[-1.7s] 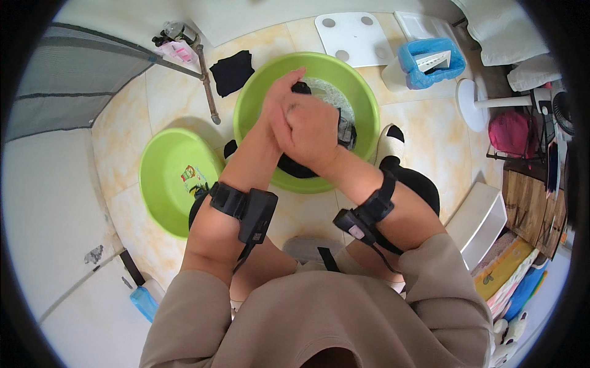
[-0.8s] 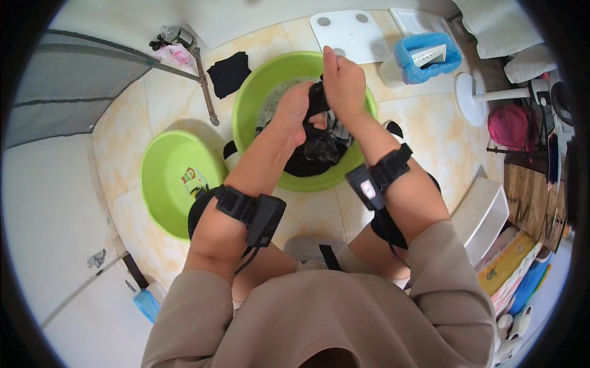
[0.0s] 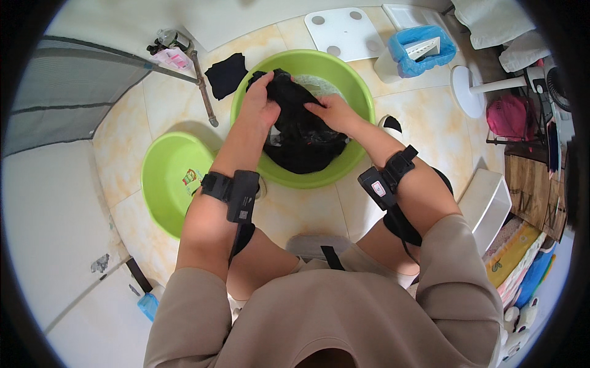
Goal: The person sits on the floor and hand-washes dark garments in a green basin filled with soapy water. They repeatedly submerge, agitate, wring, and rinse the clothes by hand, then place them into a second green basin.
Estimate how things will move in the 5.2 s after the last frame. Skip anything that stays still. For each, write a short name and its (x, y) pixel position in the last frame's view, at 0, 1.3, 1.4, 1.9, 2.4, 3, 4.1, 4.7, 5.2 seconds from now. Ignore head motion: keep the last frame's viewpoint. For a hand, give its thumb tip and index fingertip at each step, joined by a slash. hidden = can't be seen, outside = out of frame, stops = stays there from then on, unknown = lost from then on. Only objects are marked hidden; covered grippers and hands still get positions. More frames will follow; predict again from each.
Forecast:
wet black garment: (299, 124) (306, 125) (306, 127) (311, 144) (293, 156) (302, 152) (309, 119) (293, 124) (295, 157)
left hand: (273, 74)/(279, 74) (273, 72)/(285, 70) (273, 73)/(285, 72) (304, 86)/(314, 91) (289, 80)/(298, 85) (293, 78)/(297, 84) (313, 81)/(316, 85) (264, 68)/(276, 71) (286, 82)/(296, 88)
right hand: (303, 105)/(306, 109) (306, 90)/(304, 88) (303, 91)/(302, 87) (299, 79)/(302, 85) (284, 101)/(296, 113) (283, 88)/(301, 102) (317, 48)/(313, 72) (282, 91)/(290, 80) (278, 102)/(286, 112)

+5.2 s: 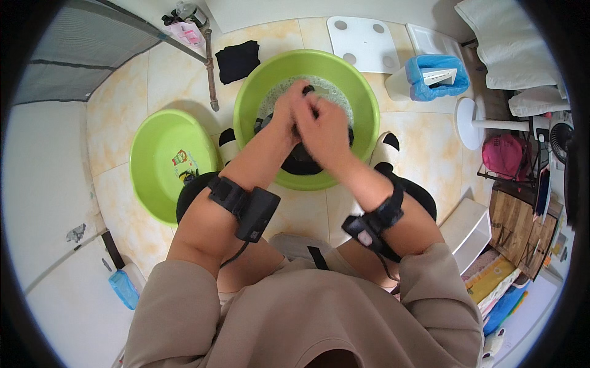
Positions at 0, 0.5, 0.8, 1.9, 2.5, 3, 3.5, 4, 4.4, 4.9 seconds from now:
wet black garment: (301, 160) (299, 142) (298, 155) (323, 138) (320, 133) (313, 143) (308, 121) (316, 150) (318, 147) (321, 148)
left hand: (305, 82)/(313, 90) (314, 83)/(323, 86) (311, 86)/(318, 92) (320, 87)/(330, 92) (324, 87)/(330, 96) (336, 111)/(337, 99) (299, 53)/(300, 60) (308, 71)/(322, 83) (316, 89)/(323, 94) (318, 98)/(329, 103)
right hand: (297, 102)/(302, 113) (302, 102)/(305, 114) (309, 94)/(312, 114) (329, 77)/(329, 93) (326, 64)/(325, 86) (320, 73)/(325, 81) (337, 71)/(327, 80) (315, 69)/(318, 97) (321, 83)/(319, 108) (320, 87)/(320, 111)

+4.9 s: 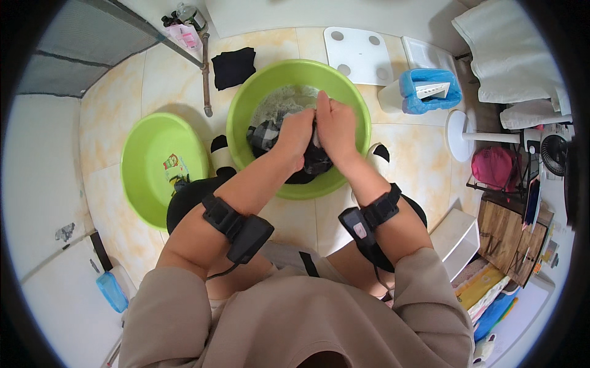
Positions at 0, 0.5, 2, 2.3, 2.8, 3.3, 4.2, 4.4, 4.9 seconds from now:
wet black garment: (313, 159) (300, 168) (313, 157) (300, 168) (304, 172) (308, 162) (316, 156) (320, 162) (307, 135)
left hand: (313, 110)/(323, 115) (308, 99)/(320, 107) (315, 107)/(325, 114) (308, 98)/(316, 108) (311, 107)/(321, 114) (298, 105)/(309, 109) (311, 94)/(321, 103) (319, 138)/(317, 123) (292, 79)/(297, 78)
right hand: (315, 99)/(314, 123) (309, 104)/(308, 128) (322, 92)/(318, 118) (307, 107)/(309, 124) (305, 106)/(306, 115) (322, 89)/(315, 108) (311, 84)/(302, 104) (309, 88)/(312, 114) (316, 95)/(311, 108)

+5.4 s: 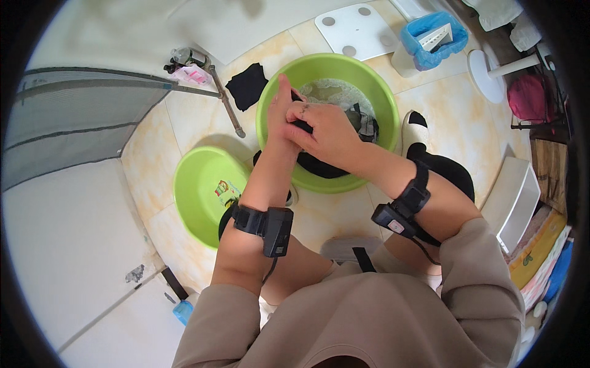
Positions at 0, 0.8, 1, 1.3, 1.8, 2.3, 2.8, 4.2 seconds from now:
wet black garment: (318, 162) (339, 147) (330, 151) (328, 156) (333, 149) (332, 141) (335, 145) (327, 126)
left hand: (289, 81)/(295, 97) (309, 94)/(318, 95) (310, 99)/(320, 102) (308, 97)/(319, 99) (316, 97)/(327, 99) (317, 102)/(326, 104) (334, 123)/(325, 119) (304, 86)/(308, 88)
right hand: (286, 126)/(295, 118) (295, 110)/(307, 123) (309, 90)/(318, 104) (300, 93)/(311, 107) (312, 87)/(320, 102) (316, 75)/(330, 96) (306, 81)/(328, 103) (325, 92)/(327, 81)

